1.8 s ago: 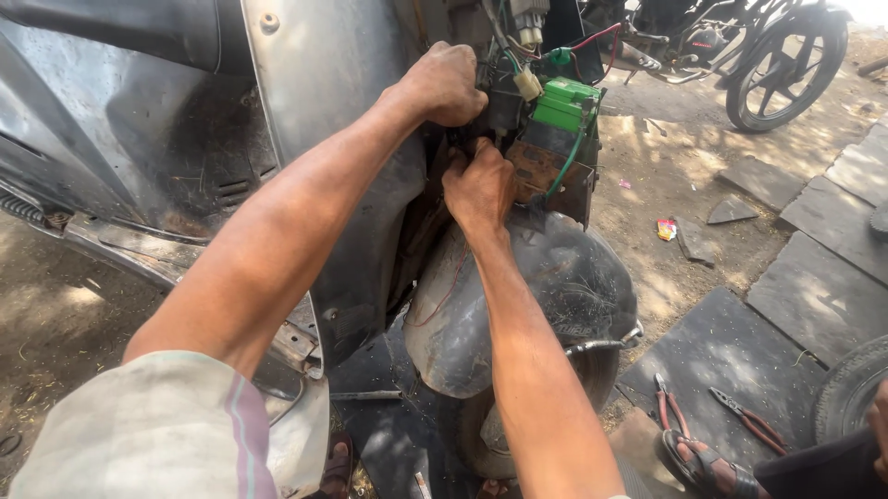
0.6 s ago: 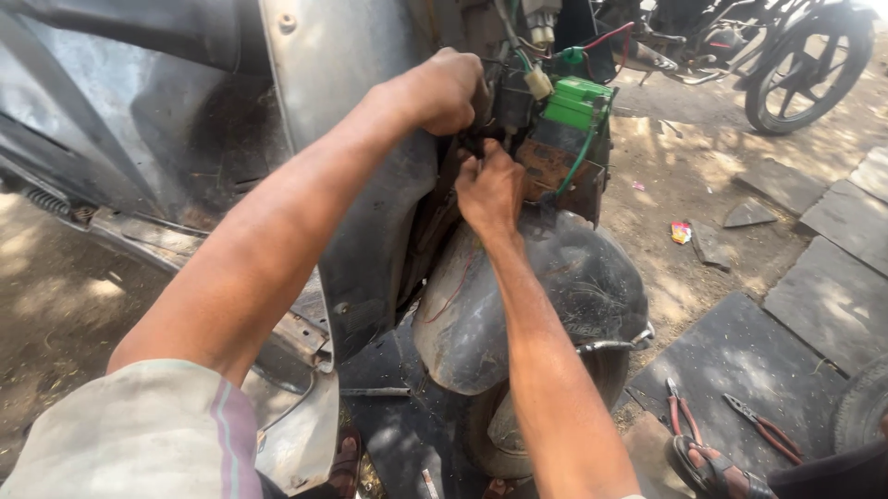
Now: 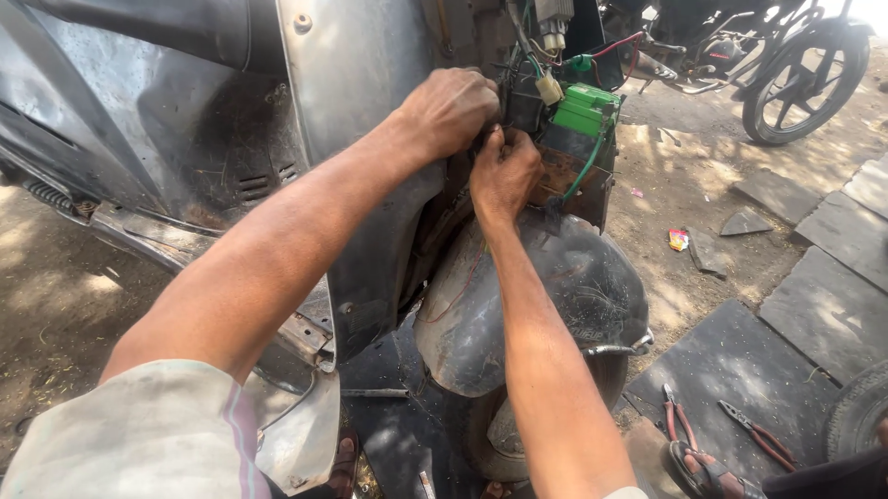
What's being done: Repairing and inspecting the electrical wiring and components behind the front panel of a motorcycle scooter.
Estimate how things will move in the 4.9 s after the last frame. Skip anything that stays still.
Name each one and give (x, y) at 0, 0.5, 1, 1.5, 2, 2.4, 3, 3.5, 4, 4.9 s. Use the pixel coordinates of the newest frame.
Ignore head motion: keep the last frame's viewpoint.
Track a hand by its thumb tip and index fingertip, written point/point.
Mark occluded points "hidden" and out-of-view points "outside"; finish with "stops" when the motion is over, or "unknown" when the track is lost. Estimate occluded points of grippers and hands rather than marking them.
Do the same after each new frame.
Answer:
black wiring harness with yellowish connector: (493, 132) (486, 129) (479, 137) (482, 140) (481, 147) (476, 148) (484, 153) (487, 161) (490, 177) (479, 163)
left hand: (476, 119)/(480, 120) (475, 118)/(479, 118) (461, 120)/(458, 123) (459, 118)/(458, 121) (463, 116)/(465, 115) (462, 113)/(463, 105) (461, 116)/(466, 119) (480, 120)/(471, 116) (485, 129)/(473, 120) (474, 156)/(467, 156)
right hand: (496, 128)/(498, 137) (487, 129)/(493, 125) (486, 125)/(481, 135) (491, 127)/(486, 135) (487, 131)/(485, 137) (471, 157)/(475, 157) (472, 167)/(477, 164) (476, 181)/(484, 166) (481, 195)/(496, 190) (489, 190)/(488, 191)

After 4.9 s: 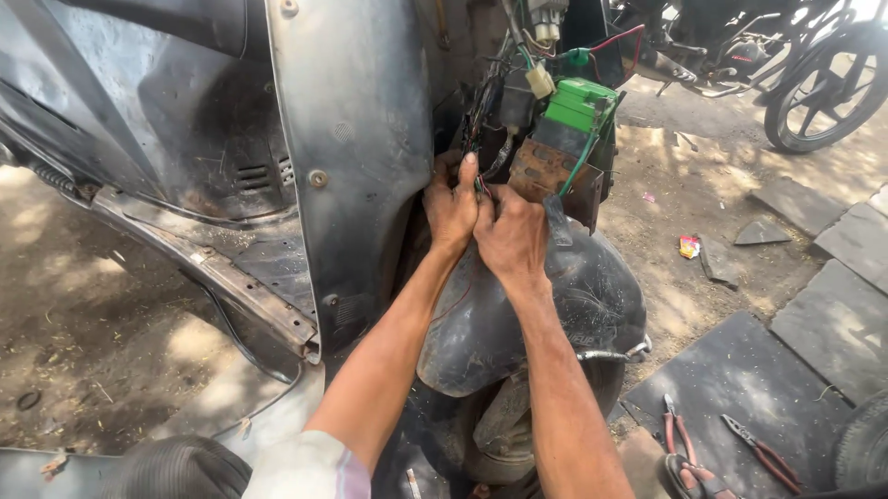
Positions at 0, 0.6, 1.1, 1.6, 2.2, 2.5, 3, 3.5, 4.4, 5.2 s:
left hand: (471, 156)/(465, 156) (456, 151)/(463, 158) (460, 145)/(454, 155) (468, 153)/(474, 160) (461, 162)/(472, 166) (459, 161)/(469, 163) (456, 157)/(466, 155) (459, 159)/(468, 159) (465, 164)/(468, 162) (472, 155)/(487, 161)
right hand: (485, 192)/(484, 192) (480, 191)/(482, 189) (473, 196)/(478, 191) (465, 154)/(465, 133) (467, 153)/(478, 138) (472, 151)/(481, 134) (471, 150)/(482, 136) (477, 147)/(479, 141) (474, 153)/(473, 140) (461, 181)/(460, 171)

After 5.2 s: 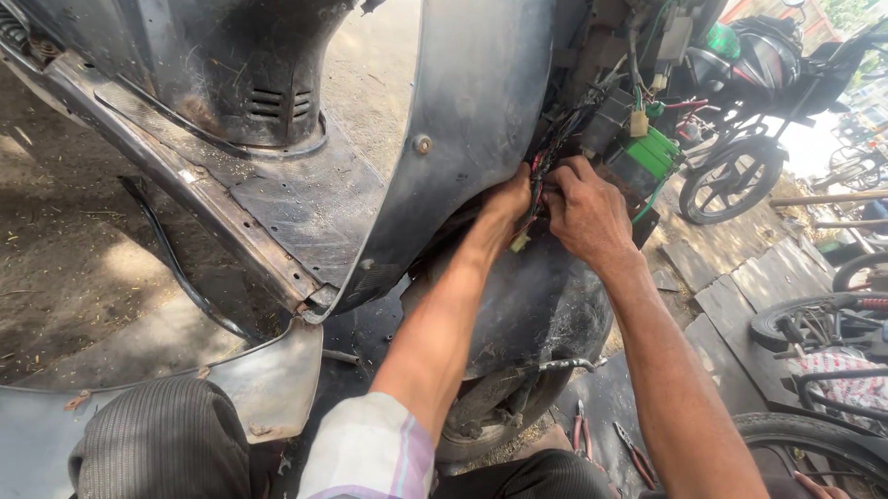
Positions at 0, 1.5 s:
black wiring harness with yellowish connector: (538, 169) (545, 186)
left hand: (524, 163)/(529, 172) (547, 200)/(536, 181)

